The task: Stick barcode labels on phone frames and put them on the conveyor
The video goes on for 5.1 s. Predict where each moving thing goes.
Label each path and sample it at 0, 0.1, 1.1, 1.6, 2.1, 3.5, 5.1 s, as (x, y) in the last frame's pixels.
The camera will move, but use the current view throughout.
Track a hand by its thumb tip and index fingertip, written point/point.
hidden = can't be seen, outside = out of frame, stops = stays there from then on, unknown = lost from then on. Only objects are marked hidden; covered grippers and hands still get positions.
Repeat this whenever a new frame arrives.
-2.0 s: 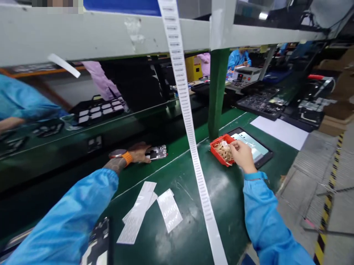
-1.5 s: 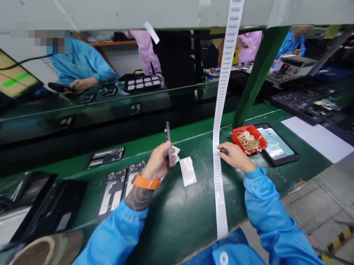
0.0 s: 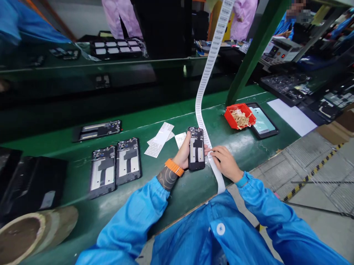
black phone frame: (196, 149) (196, 149) (180, 139) (178, 137) (177, 135) (185, 143) (181, 135)
small barcode label: hidden hidden (201, 141) (165, 161) hidden hidden hidden
left hand: (189, 132)/(206, 142) (188, 132)/(206, 142) (175, 125)/(185, 130) unknown
right hand: (213, 156)/(208, 157) (213, 156)/(208, 157) (200, 142)/(202, 142) (165, 157)/(169, 158) (184, 136)/(184, 132) (189, 137)/(189, 139) unknown

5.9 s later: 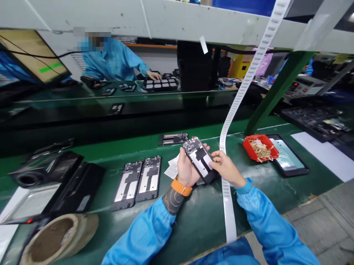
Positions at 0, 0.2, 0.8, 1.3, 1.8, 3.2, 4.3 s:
black phone frame: (200, 160) (210, 171) (167, 105) (152, 104) stops
black phone frame: (174, 139) (174, 139) (174, 139) (174, 139) (189, 134) (204, 162) (210, 168)
left hand: (182, 145)/(201, 142) (192, 153)/(200, 160) (172, 106)/(170, 107) (175, 122)/(174, 115) (184, 140)/(186, 131) (204, 147)/(213, 152) (204, 149)/(217, 156)
right hand: (209, 163)/(212, 158) (216, 164)/(214, 162) (224, 153)/(222, 152) (221, 155)/(218, 156) (217, 155)/(215, 157) (213, 160)/(209, 158) (210, 162)/(208, 163)

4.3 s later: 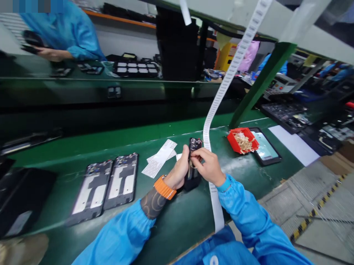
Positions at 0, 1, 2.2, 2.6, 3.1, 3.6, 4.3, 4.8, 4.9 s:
black phone frame: (194, 163) (202, 179) (197, 170) (165, 161) (165, 159) (148, 138) (172, 164) stops
white sticker sheet: (180, 158) (180, 158) (180, 158) (180, 158) (180, 158) (180, 158) (187, 165) stops
small barcode label: hidden hidden hidden (172, 176) (164, 184) hidden hidden hidden hidden
left hand: (188, 144)/(202, 151) (198, 158)/(216, 172) (190, 150)/(205, 160) (173, 148)/(176, 156) (175, 148)/(175, 155) (130, 126)/(147, 131) (173, 153)/(189, 154) stops
right hand: (194, 157)/(191, 159) (258, 138)/(260, 130) (225, 186)/(224, 188) (174, 172)/(178, 170) (166, 182)/(169, 182) (190, 154)/(189, 151) (193, 154)/(193, 154) stops

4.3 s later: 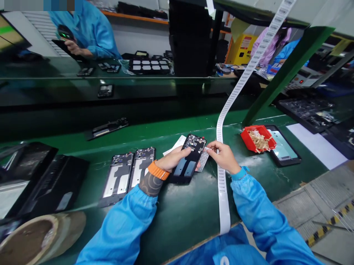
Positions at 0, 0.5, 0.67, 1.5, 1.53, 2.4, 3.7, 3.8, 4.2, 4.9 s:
left hand: (190, 148)/(203, 150) (192, 148)/(203, 149) (192, 147)/(204, 150) (192, 138)/(207, 148) (193, 139)/(207, 148) (193, 138)/(205, 152) (181, 132)/(202, 137) (184, 133)/(204, 139) (183, 135)/(206, 138) (173, 132)/(201, 133)
right hand: (207, 149)/(206, 150) (208, 149)/(208, 150) (208, 149)/(208, 150) (209, 148)/(207, 148) (209, 149)/(207, 147) (210, 148)/(209, 150) (214, 144)/(215, 142) (213, 144)/(214, 142) (211, 146)/(214, 142) (207, 150)/(213, 147)

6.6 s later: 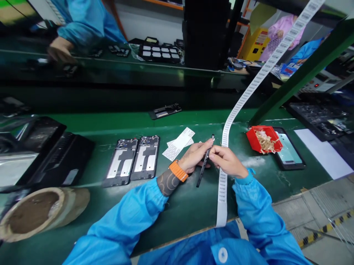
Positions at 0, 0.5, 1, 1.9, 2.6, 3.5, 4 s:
black phone frame: (205, 161) (205, 161) (207, 159) (209, 143) (202, 140) (218, 154) (218, 153)
left hand: (213, 139)/(213, 151) (214, 138)/(211, 151) (214, 141)/(211, 148) (206, 143)/(212, 133) (183, 124)/(203, 118) (213, 156)/(215, 151) (213, 155)/(213, 152)
right hand: (208, 155)/(214, 161) (208, 153)/(214, 159) (208, 154)/(214, 159) (206, 158)/(210, 160) (210, 146)/(209, 144) (222, 141)/(225, 136) (222, 141)/(225, 136)

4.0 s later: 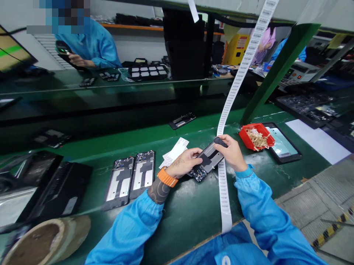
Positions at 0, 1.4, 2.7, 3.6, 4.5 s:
black phone frame: (208, 159) (212, 134) (158, 87) (153, 94) (153, 94)
black phone frame: (183, 120) (183, 120) (183, 120) (226, 125) (236, 140)
left hand: (207, 161)/(207, 158) (188, 137)/(188, 141) (166, 95)/(163, 99) (214, 139)/(204, 131) (201, 152)/(197, 144)
right hand: (214, 145)/(216, 140) (232, 136)/(227, 136) (216, 145)/(212, 142) (220, 137)/(217, 135) (230, 134)/(230, 132)

